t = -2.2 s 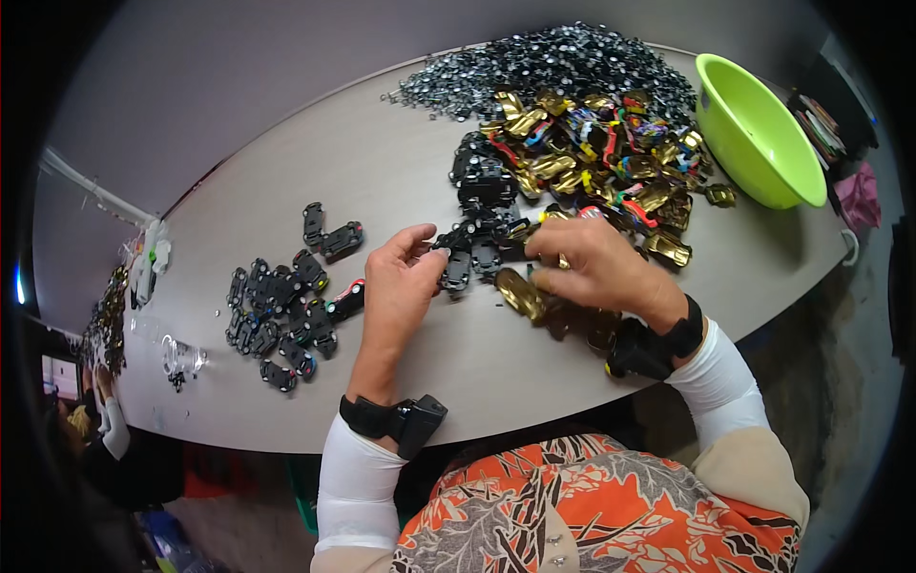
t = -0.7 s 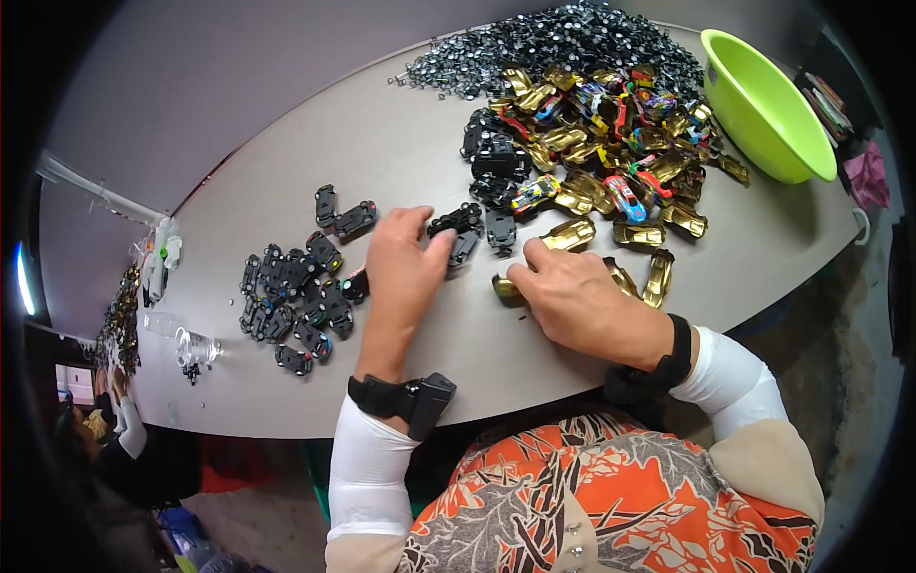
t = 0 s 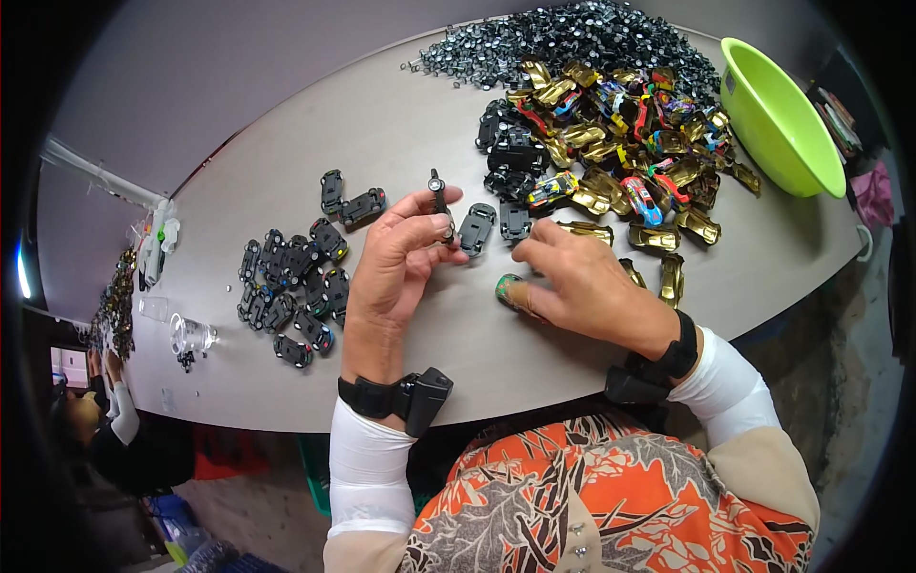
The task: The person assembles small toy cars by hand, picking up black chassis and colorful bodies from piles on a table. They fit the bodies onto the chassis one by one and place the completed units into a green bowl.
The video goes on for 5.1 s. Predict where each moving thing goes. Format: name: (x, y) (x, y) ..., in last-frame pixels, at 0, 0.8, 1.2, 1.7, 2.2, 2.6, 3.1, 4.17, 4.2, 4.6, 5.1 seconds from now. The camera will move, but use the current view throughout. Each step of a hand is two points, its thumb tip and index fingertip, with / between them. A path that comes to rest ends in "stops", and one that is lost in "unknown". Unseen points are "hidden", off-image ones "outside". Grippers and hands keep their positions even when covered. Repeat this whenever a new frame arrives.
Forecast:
black toy car chassis: (441, 208) (510, 243) (500, 236) (506, 237) (509, 239) (518, 251) (517, 247) (522, 253) (523, 253) (529, 248) (511, 262)
green and gold car body: (515, 294) (529, 240) (546, 226) (543, 231) (545, 229) (525, 238) (521, 240) (526, 244) (526, 244) (533, 241) (526, 235)
small metal hand tool: hidden (570, 296) (574, 287) (563, 297) (562, 298) hidden hidden hidden hidden hidden (553, 241)
left hand: (441, 216)/(452, 195) (512, 244)/(519, 212) (491, 237)/(502, 208) (500, 241)/(504, 211) (503, 242)/(509, 214) (517, 260)/(518, 218) (513, 258)/(518, 217) (524, 266)/(527, 226) (526, 268)/(529, 227) (520, 264)/(528, 225) (514, 259)/(521, 235)
right hand: (520, 293)/(531, 270) (532, 248)/(518, 225) (551, 237)/(548, 186) (544, 248)/(554, 190) (542, 247)/(556, 196) (537, 265)/(530, 212) (534, 269)/(526, 221) (536, 268)/(530, 235) (537, 268)/(530, 236) (545, 263)/(540, 228) (568, 235)/(557, 202)

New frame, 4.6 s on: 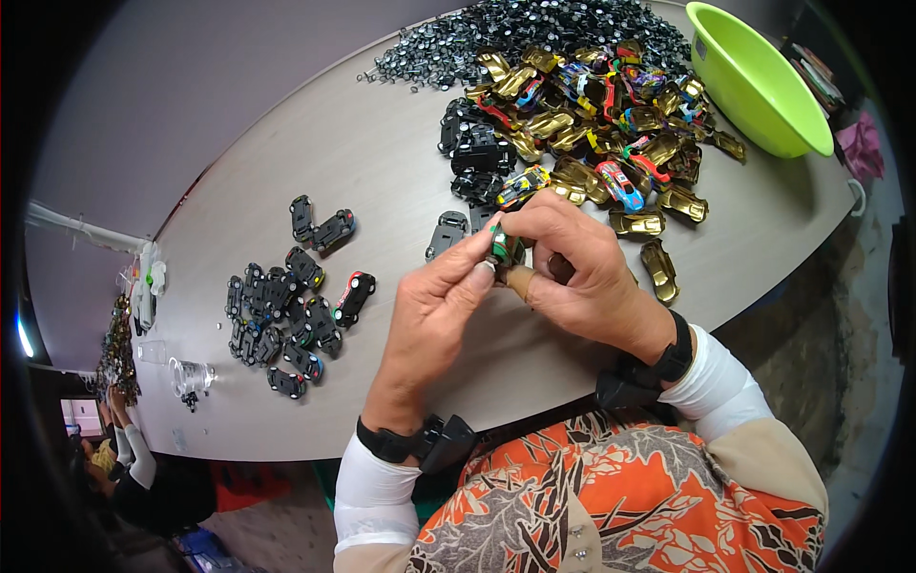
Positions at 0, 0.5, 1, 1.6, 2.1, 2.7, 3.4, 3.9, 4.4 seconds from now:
black toy car chassis: (498, 258) (481, 275) (492, 279) (496, 290) (493, 281) (499, 285) (494, 290) (409, 271) (336, 254)
green and gold car body: (504, 248) (496, 242) (511, 266) (506, 276) (512, 264) (502, 258) (500, 276) hidden hidden
small metal hand tool: hidden (523, 246) (523, 258) (522, 284) (533, 241) (532, 260) (521, 287) (601, 189) hidden
left hand: (492, 274)/(498, 231) (486, 270)/(491, 242) (501, 280)/(506, 265) (513, 294)/(519, 284) (490, 279)/(510, 255) (507, 276)/(515, 259) (506, 297)/(510, 288) (410, 230)/(392, 199) (447, 247)/(444, 228)
right hand: (519, 269)/(507, 234) (539, 238)/(524, 204) (533, 263)/(532, 260) (528, 287)/(526, 285) (536, 249)/(526, 236) (542, 260)/(533, 259) (526, 288)/(523, 283) (599, 199)/(594, 189) (573, 220)/(568, 210)

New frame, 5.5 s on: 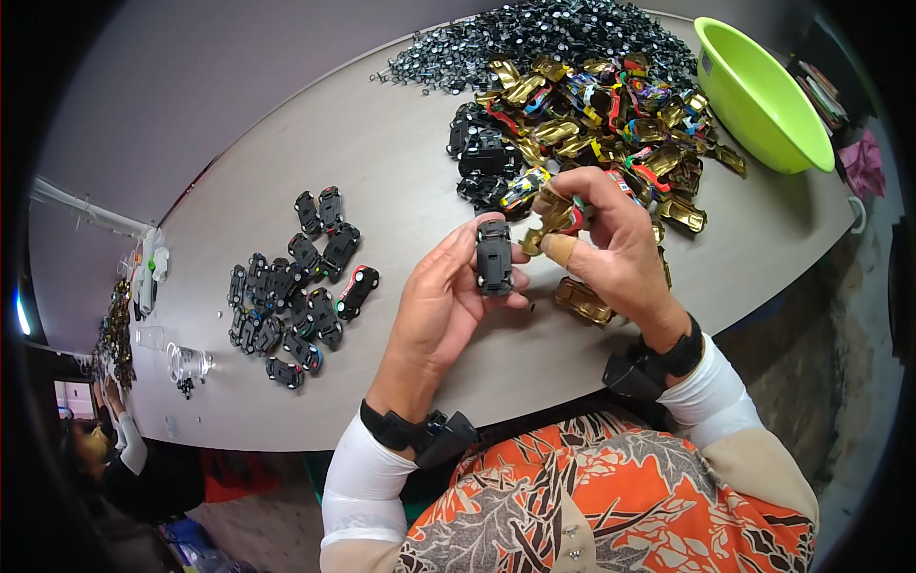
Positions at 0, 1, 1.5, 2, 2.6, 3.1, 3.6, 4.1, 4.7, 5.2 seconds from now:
black toy car chassis: (494, 258) (501, 265) (497, 271) (504, 258) (506, 256) (505, 264) (492, 256) (494, 259) (503, 265) (511, 274)
green, red and gold car body: (554, 223) (519, 255) (511, 275) (512, 247) (530, 255) (518, 256) (535, 244) (534, 245) (519, 251) (517, 261)
small metal hand tool: hidden hidden hidden hidden hidden hidden (558, 250) (556, 250) (546, 266) (545, 274)
left hand: (476, 234)/(499, 218) (493, 252)/(504, 229) (484, 254)/(503, 232) (511, 277)/(494, 218) (493, 261)/(483, 251) (501, 273)/(492, 241) (493, 270)/(481, 213) (496, 275)/(486, 216) (507, 278)/(496, 222) (513, 282)/(508, 224)
right hand: (548, 237)/(551, 191) (527, 281)/(511, 237) (531, 287)/(506, 269) (524, 266)/(531, 239) (530, 263)/(532, 230) (527, 270)/(524, 235) (533, 262)/(540, 214) (536, 263)/(541, 218) (532, 273)/(526, 229) (533, 284)/(518, 250)

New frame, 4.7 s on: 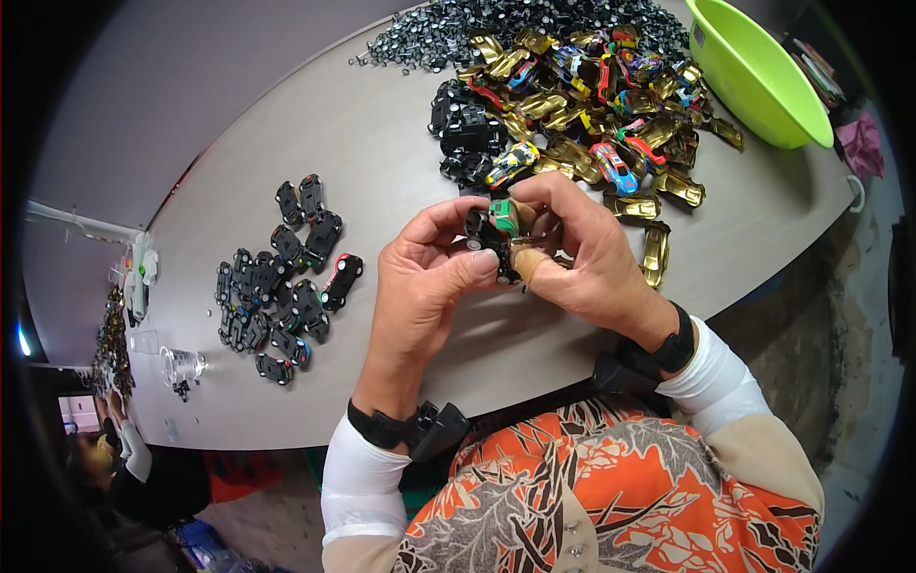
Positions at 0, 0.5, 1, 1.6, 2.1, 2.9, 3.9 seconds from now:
black toy car chassis: (490, 245) (499, 254) (501, 252) (498, 277) (490, 274) (474, 252) (474, 260)
green, red and gold car body: (507, 229) (505, 240) (506, 242) (511, 254) (502, 263) hidden (480, 249)
small metal hand tool: (537, 245) (536, 253) (535, 252) (534, 234) (521, 270) (519, 262) (505, 266)
left hand: (495, 258)/(482, 200) (502, 263)/(495, 202) (494, 258)/(499, 206) (511, 268)/(514, 246) (517, 282)/(518, 265) (483, 243)/(474, 218) (472, 273)/(478, 256)
right hand: (522, 252)/(514, 207) (524, 264)/(506, 229) (514, 263)/(509, 228) (543, 240)/(537, 233) (526, 274)/(519, 261) (530, 271)/(517, 260) (521, 265)/(514, 253)

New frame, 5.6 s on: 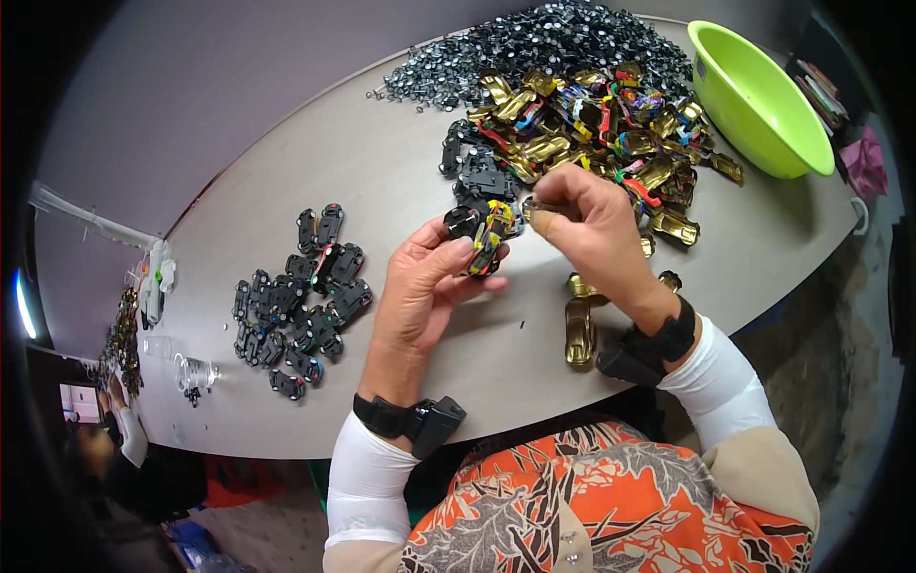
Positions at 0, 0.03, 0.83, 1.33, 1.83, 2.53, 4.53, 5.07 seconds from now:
black toy car chassis: (467, 226) (464, 226) (483, 251) (480, 246) (490, 250) (494, 254) (481, 276) (499, 289)
yellow patterned car body: (490, 236) (490, 236) (516, 226) (507, 223) (497, 233) (498, 238) hidden hidden
small metal hand tool: (532, 208) (531, 208) (533, 226) (534, 238) (528, 248) (525, 257) (523, 261) (524, 291)
left hand: (474, 240)/(481, 216) (477, 242)/(480, 213) (469, 244)/(472, 212) (469, 246)/(462, 207) (483, 258)/(474, 211) (494, 263)/(493, 226) (500, 265)/(503, 240) (515, 300)/(519, 278)
right hand: (532, 221)/(533, 205) (527, 224)/(533, 209) (521, 237)/(522, 198) (518, 250)/(522, 209) (518, 256)/(510, 219) (516, 264)/(501, 230) (530, 264)/(523, 258) (531, 288)/(520, 276)

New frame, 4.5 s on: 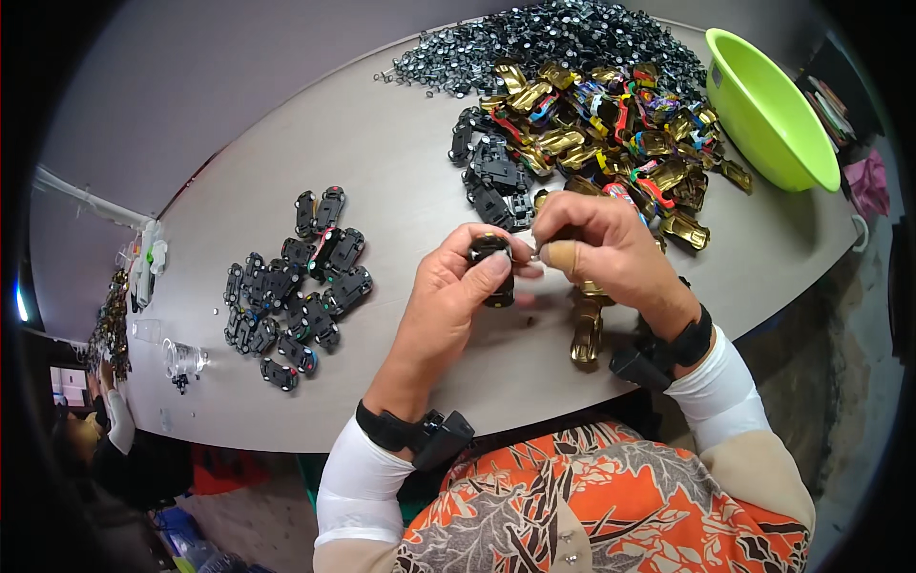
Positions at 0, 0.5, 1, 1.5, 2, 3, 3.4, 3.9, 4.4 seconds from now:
black toy car chassis: (492, 269) (510, 283) (504, 294) (370, 238) (379, 240) stops
white, green and gold car body: (585, 334) (585, 334) (585, 334) (585, 334) (604, 314) (608, 175) (611, 180) (571, 227) (551, 231)
black toy car chassis: hidden hidden hidden hidden hidden (502, 168) (497, 167) (500, 239) (505, 243)
small metal hand tool: (537, 255) (536, 286) (570, 238) (595, 200) (585, 228) hidden hidden (572, 237) (563, 245)
left hand: (513, 258)/(516, 233) (526, 296)/(530, 273) (522, 309)/(527, 289) (378, 230)/(372, 201) (573, 265)/(570, 256) (476, 182)/(500, 154) (497, 194)/(492, 147) (494, 247)/(499, 203) (505, 256)/(505, 209)
right hand: (544, 259)/(537, 252) (544, 284)/(533, 271) (534, 292)/(522, 280) (598, 211)/(586, 195) (602, 226)/(589, 214) (589, 205)/(588, 189) (579, 218)/(577, 195) (551, 251)/(550, 201) (548, 258)/(544, 206)

